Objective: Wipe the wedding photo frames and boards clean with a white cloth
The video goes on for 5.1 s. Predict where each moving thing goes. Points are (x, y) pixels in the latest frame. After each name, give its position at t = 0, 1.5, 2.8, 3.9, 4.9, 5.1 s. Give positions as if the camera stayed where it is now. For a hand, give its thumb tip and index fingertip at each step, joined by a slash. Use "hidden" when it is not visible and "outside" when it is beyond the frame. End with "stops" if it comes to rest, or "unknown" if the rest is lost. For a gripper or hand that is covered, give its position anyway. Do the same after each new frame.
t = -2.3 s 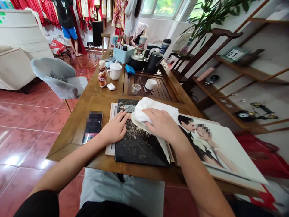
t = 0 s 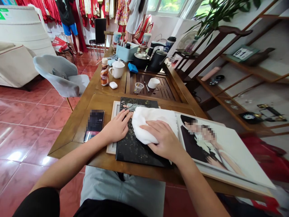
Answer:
white cloth: (154, 124) (153, 128) (152, 125) (152, 127) (158, 136) (157, 133)
right hand: (150, 139)/(139, 128) (147, 148)/(138, 133) (146, 141)/(137, 128) (148, 144)/(137, 131) (155, 154)/(143, 140) (153, 151)/(143, 138)

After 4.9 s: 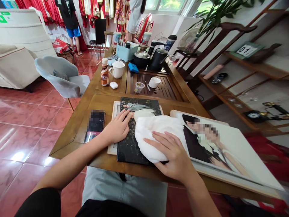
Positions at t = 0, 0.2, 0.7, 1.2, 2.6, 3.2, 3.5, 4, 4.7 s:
white cloth: (159, 136) (158, 133) (154, 126) (157, 136) (152, 117) (157, 120) (151, 129) (152, 131) (155, 127)
right hand: (156, 155)/(144, 141) (154, 151)/(144, 138) (150, 143)/(140, 131) (152, 155)/(141, 141) (148, 133)/(139, 122) (155, 136)/(146, 126) (155, 147)/(142, 138) (160, 151)/(146, 143) (158, 144)/(147, 137)

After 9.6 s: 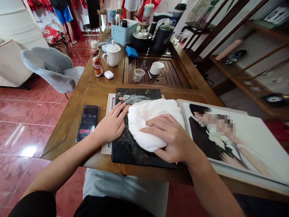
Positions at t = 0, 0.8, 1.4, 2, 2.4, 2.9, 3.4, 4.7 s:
white cloth: (154, 122) (152, 124) (152, 124) (152, 123) (155, 120) (150, 127) (157, 118) (156, 118)
right hand: (153, 143)/(141, 132) (153, 146)/(140, 135) (152, 146)/(140, 135) (152, 144)/(140, 133) (151, 140)/(140, 129) (155, 150)/(142, 142) (153, 136)/(145, 128) (151, 138)/(142, 129)

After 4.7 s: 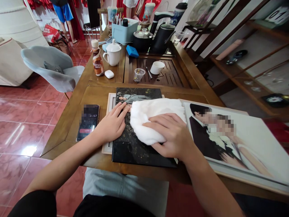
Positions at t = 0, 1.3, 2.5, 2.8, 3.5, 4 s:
white cloth: (156, 118) (149, 121) (148, 121) (148, 121) (146, 116) (152, 115)
left hand: (124, 120)/(130, 108) (126, 121)/(129, 110) (122, 117)/(120, 106) (121, 114)/(119, 103) (126, 107)/(122, 99) (131, 105)/(124, 89)
right hand: (151, 138)/(143, 128) (152, 146)/(139, 130) (163, 117)/(162, 116) (161, 119)/(161, 115) (162, 117)/(161, 113) (175, 116)/(172, 109)

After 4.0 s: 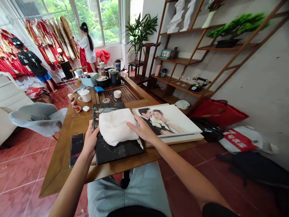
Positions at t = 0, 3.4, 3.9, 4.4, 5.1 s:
white cloth: (117, 126) (166, 119) (160, 115) (108, 129) (114, 126)
black wedding photo board: (116, 133) (170, 123) stops
left hand: (102, 125)/(97, 117) (150, 194)/(164, 201) unknown
right hand: (127, 122)/(128, 119) (165, 132)/(161, 116) (164, 124)/(162, 116) (110, 139)/(105, 129) (116, 138)/(108, 132)

